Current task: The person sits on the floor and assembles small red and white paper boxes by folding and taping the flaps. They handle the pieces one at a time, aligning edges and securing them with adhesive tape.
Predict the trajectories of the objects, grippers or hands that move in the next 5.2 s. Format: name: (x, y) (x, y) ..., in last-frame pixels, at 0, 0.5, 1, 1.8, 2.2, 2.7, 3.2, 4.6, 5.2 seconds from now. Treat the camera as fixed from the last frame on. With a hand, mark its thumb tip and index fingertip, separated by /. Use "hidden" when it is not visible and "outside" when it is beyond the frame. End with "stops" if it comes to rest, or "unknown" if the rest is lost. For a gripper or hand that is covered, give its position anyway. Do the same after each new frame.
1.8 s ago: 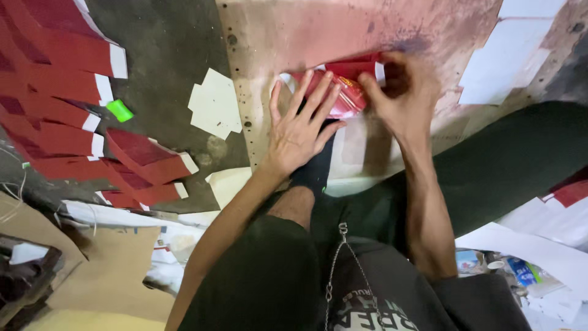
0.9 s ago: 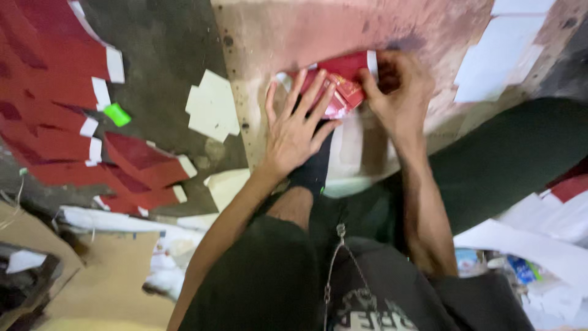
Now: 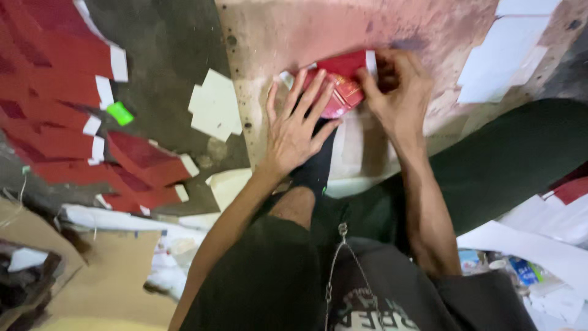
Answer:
stack of red paper box blanks with white tabs: (338, 83) (339, 85) (340, 89) (336, 74) (336, 89) (331, 88) (328, 85) (327, 85) (329, 70)
left hand: (338, 128)/(330, 88) (338, 129)/(329, 89) (336, 124)/(325, 83) (333, 119)/(324, 81) (332, 120)/(323, 83) (323, 118)/(320, 82) (322, 113)/(315, 81) (327, 118)/(310, 79) (325, 118)/(311, 84)
right hand: (362, 81)/(374, 67) (364, 73)/(374, 63) (357, 72)/(365, 60) (352, 72)/(365, 55) (347, 72)/(371, 36) (344, 76)/(371, 39) (343, 78)/(361, 47) (342, 72)/(353, 44) (334, 82)/(356, 50)

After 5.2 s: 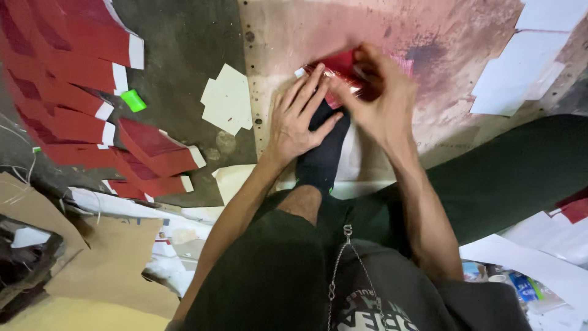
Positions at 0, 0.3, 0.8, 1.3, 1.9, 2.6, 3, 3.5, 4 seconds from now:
stack of red paper box blanks with white tabs: (340, 74) (336, 79) (337, 82) (339, 74) (342, 71) (337, 80) (335, 79) (343, 75) (365, 76)
left hand: (334, 121)/(322, 87) (333, 120)/(320, 84) (331, 118)/(323, 84) (332, 120)/(316, 82) (331, 118)/(321, 80) (331, 116)/(317, 83) (329, 114)/(319, 84) (321, 98)/(308, 67) (366, 128)/(369, 80)
right hand: (344, 86)/(368, 55) (353, 80)/(367, 52) (339, 92)/(359, 68) (342, 85)/(357, 70) (336, 83)/(358, 49) (340, 81)/(359, 52) (344, 72)/(359, 47) (341, 85)/(352, 60) (376, 87)/(392, 65)

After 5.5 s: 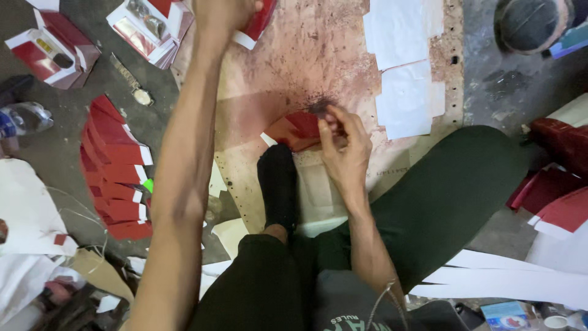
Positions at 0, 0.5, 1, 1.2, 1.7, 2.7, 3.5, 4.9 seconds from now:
stack of red paper box blanks with white tabs: hidden (258, 154) (277, 144) (277, 147) (286, 139) (273, 134) (272, 132) (274, 145)
right hand: (326, 123)/(332, 108) (274, 157)/(273, 149) (279, 154)/(289, 162) (281, 155)/(290, 158) (309, 150)/(322, 145) (285, 132)/(291, 121) (283, 132)/(292, 121) (277, 139)/(282, 127)

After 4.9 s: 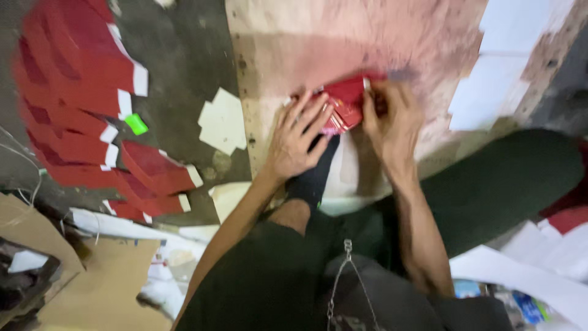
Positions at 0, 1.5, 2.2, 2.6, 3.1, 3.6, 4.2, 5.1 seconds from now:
stack of red paper box blanks with white tabs: (344, 103) (335, 87) (334, 97) (328, 82) (331, 90) (329, 95) (333, 77) (325, 92)
left hand: (329, 131)/(331, 101) (324, 127)/(322, 97) (322, 125)/(320, 94) (319, 124)/(317, 93) (319, 123)/(316, 93) (318, 123)/(312, 92) (318, 122)/(311, 89) (315, 118)/(307, 90)
right hand: (355, 96)/(367, 82) (346, 92)/(358, 76) (346, 87)/(358, 72) (341, 89)/(351, 71) (339, 88)/(349, 71) (337, 87)/(355, 57) (334, 90)/(347, 58) (328, 85)/(337, 65)

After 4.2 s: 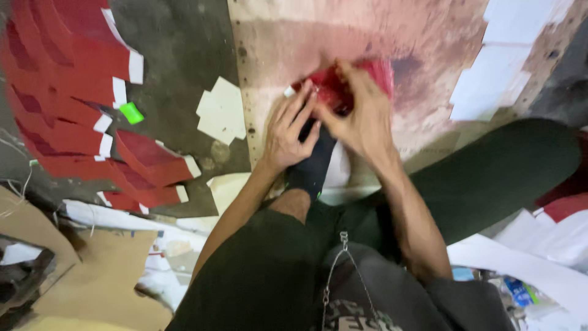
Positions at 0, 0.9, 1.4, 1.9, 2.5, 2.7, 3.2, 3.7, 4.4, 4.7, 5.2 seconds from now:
stack of red paper box blanks with white tabs: (333, 88) (325, 102) (328, 91) (321, 102) (325, 87) (326, 89) (328, 96) (334, 91) (352, 97) (348, 97) (331, 114)
left hand: (317, 131)/(311, 99) (314, 128)/(307, 101) (312, 125)/(308, 99) (312, 126)/(307, 102) (307, 122)/(307, 103) (306, 123)/(305, 105) (306, 116)/(296, 91) (336, 143)/(340, 100) (330, 85)/(325, 78) (336, 101)/(330, 68) (341, 106)/(346, 100)
right hand: (333, 101)/(346, 70) (328, 95)/(337, 76) (323, 100)/(337, 77) (332, 96)/(342, 71) (323, 98)/(336, 69) (323, 95)/(334, 69) (326, 99)/(334, 76) (340, 103)/(350, 86) (376, 101)/(393, 90) (366, 93)/(383, 79) (363, 101)/(377, 78)

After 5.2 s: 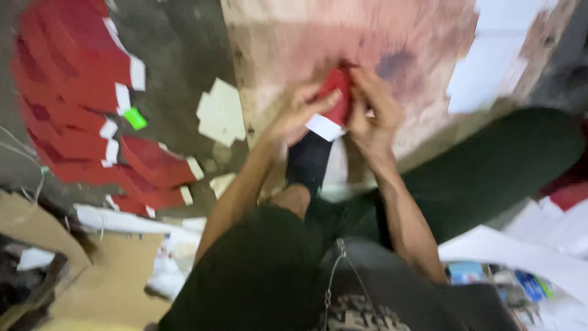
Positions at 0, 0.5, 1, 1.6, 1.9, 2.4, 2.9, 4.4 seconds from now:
stack of red paper box blanks with white tabs: (333, 101) (343, 95) (357, 62) (346, 84) (326, 86) (343, 83) (366, 116) (325, 80)
left hand: (343, 93)/(349, 87) (338, 110)/(343, 95) (326, 103)/(345, 51) (351, 113)/(330, 57) (332, 74)/(334, 59) (344, 99)/(341, 69) (362, 126)/(359, 103) (304, 108)/(312, 98)
right hand: (365, 86)/(379, 62) (372, 74)/(373, 54) (308, 139)/(347, 81) (378, 91)/(388, 38) (340, 110)/(350, 55) (354, 95)/(372, 49) (427, 63)/(398, 86) (371, 79)/(374, 48)

